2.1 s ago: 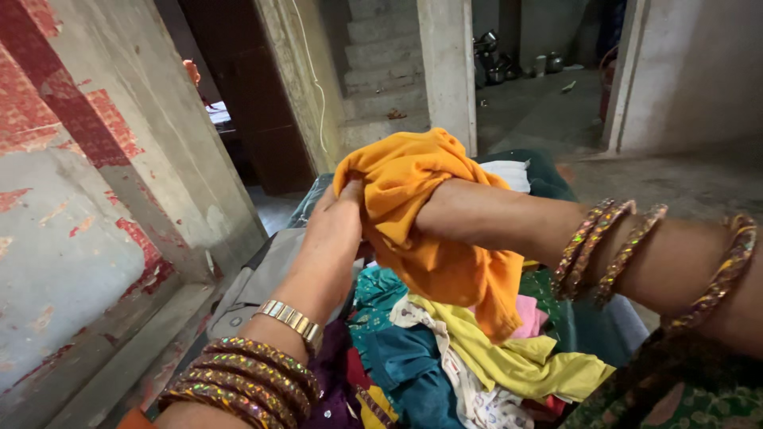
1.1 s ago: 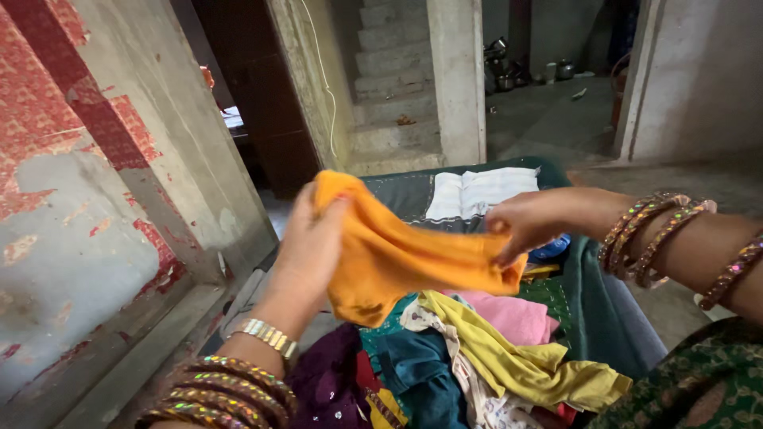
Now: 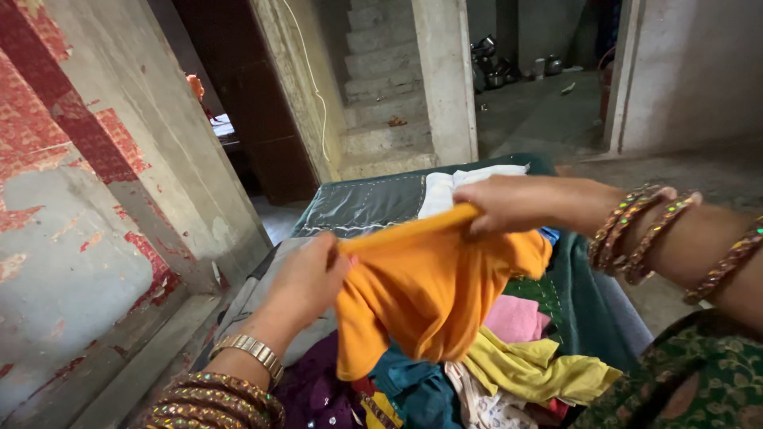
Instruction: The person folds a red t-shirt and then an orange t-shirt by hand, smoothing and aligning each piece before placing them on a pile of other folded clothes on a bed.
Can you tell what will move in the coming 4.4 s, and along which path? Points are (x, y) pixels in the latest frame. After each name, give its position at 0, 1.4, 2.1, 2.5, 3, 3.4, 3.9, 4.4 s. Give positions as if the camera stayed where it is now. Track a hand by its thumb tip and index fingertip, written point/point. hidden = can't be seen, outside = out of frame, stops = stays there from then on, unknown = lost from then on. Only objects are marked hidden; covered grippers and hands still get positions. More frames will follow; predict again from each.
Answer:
orange t-shirt: (432, 284) (394, 292) (429, 304) (392, 298) (405, 293) (414, 284) (437, 285) (434, 311)
left hand: (357, 257)/(338, 252) (311, 220)/(308, 221) (347, 266)/(337, 241) (292, 239)/(282, 239) (283, 251)/(285, 247) (304, 254)/(305, 240) (412, 230)/(383, 186) (405, 237)/(395, 244)
right hand: (470, 235)/(464, 212) (485, 231)/(475, 214) (526, 222)/(513, 210) (500, 214)/(498, 206) (490, 190)/(475, 190) (488, 169)/(478, 168) (415, 198)/(406, 192) (411, 219)/(400, 198)

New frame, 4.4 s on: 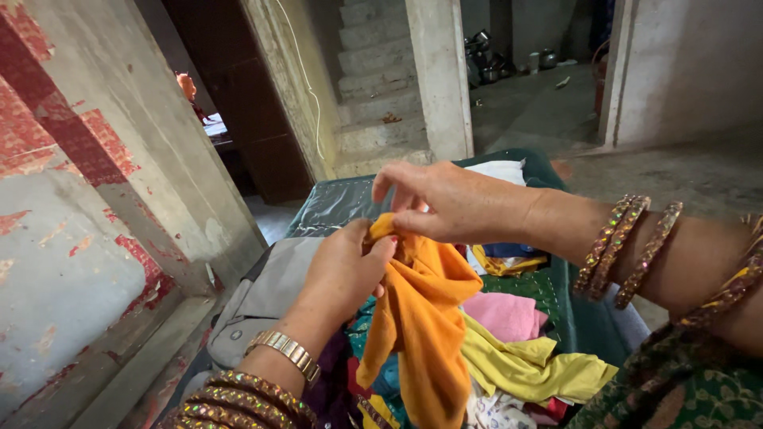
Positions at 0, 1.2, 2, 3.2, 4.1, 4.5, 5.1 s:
orange t-shirt: (423, 312) (401, 314) (424, 301) (408, 344) (400, 330) (387, 323) (416, 296)
left hand: (393, 238)/(384, 245) (365, 219)/(367, 238) (351, 233)/(338, 232) (364, 252)/(350, 250) (354, 208)/(344, 207) (364, 201)/(357, 198) (338, 239)/(325, 224)
right hand: (397, 220)/(387, 199) (400, 269)/(403, 273) (415, 227)/(432, 219) (435, 193)/(424, 193) (426, 245)/(432, 251) (413, 284)/(401, 270) (414, 202)/(415, 211)

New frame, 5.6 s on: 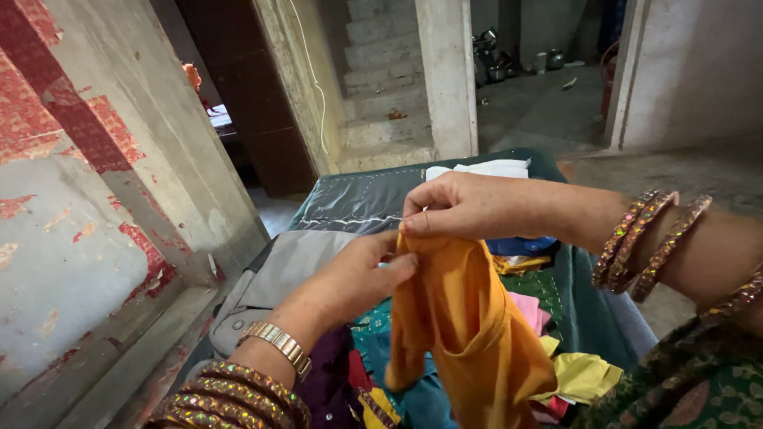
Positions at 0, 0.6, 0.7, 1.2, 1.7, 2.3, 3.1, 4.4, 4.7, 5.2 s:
orange t-shirt: (465, 324) (433, 310) (432, 311) (443, 323) (423, 308) (425, 320) (422, 307) (473, 403) stops
left hand: (417, 263)/(419, 247) (382, 236)/(390, 231) (395, 239)/(396, 238) (401, 249)/(392, 241) (389, 219)/(373, 222) (385, 201)/(368, 208) (386, 232)/(365, 236) (395, 254)/(382, 258) (400, 252)/(386, 257) (403, 261)/(391, 269)
right hand: (408, 230)/(415, 241) (421, 211)/(426, 213) (422, 205)/(427, 208) (425, 211)/(429, 217) (422, 227)/(421, 244) (445, 300)/(437, 294) (473, 214)/(453, 212) (450, 213)/(452, 220) (446, 215)/(448, 222) (442, 225)/(444, 228)

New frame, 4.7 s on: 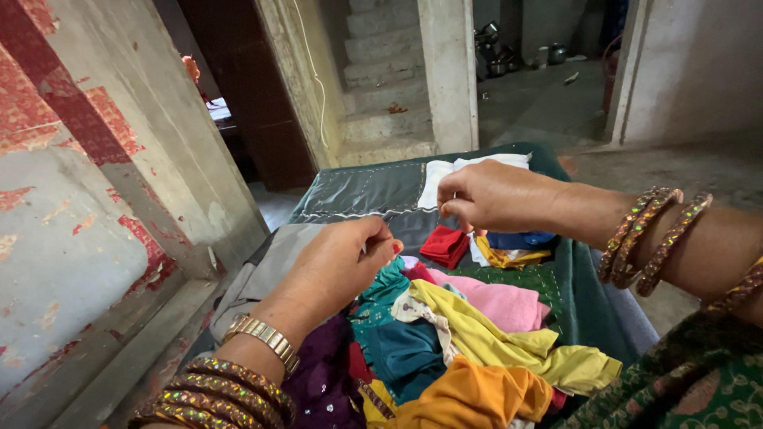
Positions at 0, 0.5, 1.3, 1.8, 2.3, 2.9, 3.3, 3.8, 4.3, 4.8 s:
orange t-shirt: (475, 398) (475, 398) (475, 398) (443, 312) (394, 338) (405, 244) (450, 244) (435, 279) (408, 323) (421, 294)
left hand: (400, 247)/(387, 251) (403, 255)/(391, 263) (436, 315)/(435, 306) (443, 316)/(433, 287) (423, 270)/(412, 283) (347, 186)/(343, 171) (446, 275)/(416, 218) (379, 205)/(375, 211) (374, 206)/(373, 221) (383, 202)/(386, 225)
right hand: (447, 210)/(449, 217) (443, 219)/(444, 223) (471, 306)/(450, 297) (437, 275)/(420, 267) (420, 224)/(408, 212) (396, 207)/(404, 183) (416, 154)/(416, 171) (422, 171)/(436, 153) (401, 235)/(399, 214) (417, 267)/(413, 237)

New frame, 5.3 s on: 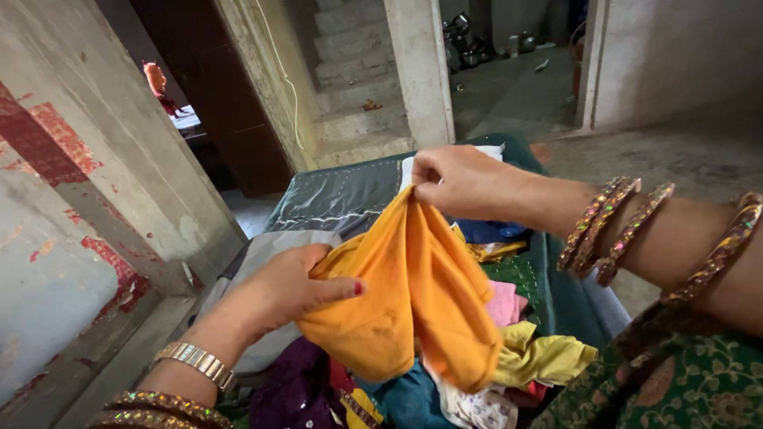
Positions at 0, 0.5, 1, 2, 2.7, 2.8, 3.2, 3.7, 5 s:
orange t-shirt: (405, 296) (366, 321) (393, 328) (396, 317) (372, 281) (373, 280) (368, 302) (369, 314) (373, 323)
left hand: (364, 285)/(349, 277) (348, 251)/(360, 239) (341, 268)/(374, 258) (367, 235)/(381, 228) (296, 196)/(318, 204) (270, 207)/(296, 213) (274, 259)/(291, 243) (274, 255)/(275, 247) (312, 271)/(298, 278)
right hand: (419, 190)/(421, 185) (404, 248)/(386, 233) (396, 281)/(370, 244) (450, 283)/(433, 268) (442, 229)/(427, 215) (438, 216)/(429, 203) (443, 216)/(438, 215) (439, 243)/(436, 237) (434, 199)/(419, 202)

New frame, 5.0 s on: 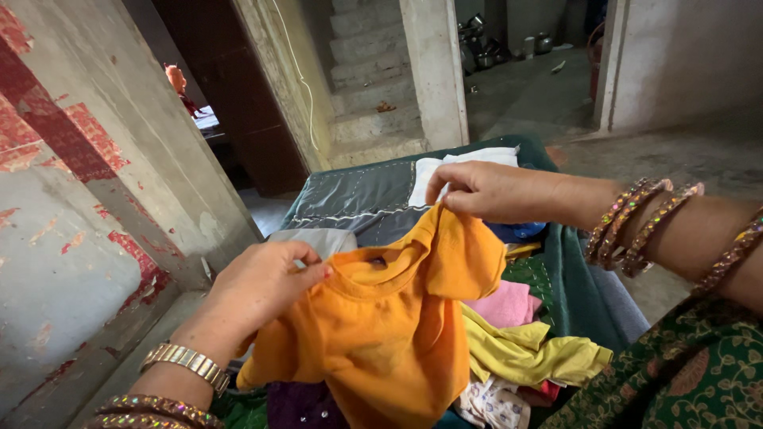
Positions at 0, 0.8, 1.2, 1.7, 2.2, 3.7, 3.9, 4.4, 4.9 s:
orange t-shirt: (387, 324) (384, 316) (384, 316) (384, 322) (407, 307) (415, 310) (409, 304) (385, 307) (387, 294)
left hand: (327, 272)/(313, 279) (320, 236)/(321, 232) (317, 228)/(318, 225) (321, 241)/(322, 236) (360, 277)/(346, 256) (354, 270)/(352, 253) (341, 252)/(335, 249) (325, 220)/(318, 227) (321, 231)/(345, 226)
right hand: (448, 203)/(433, 205) (443, 230)/(438, 218) (440, 221)/(433, 218) (431, 209)/(425, 214) (450, 190)/(444, 188) (438, 190)/(439, 190) (444, 186)/(446, 188) (415, 195)/(406, 189) (411, 209)/(378, 207)

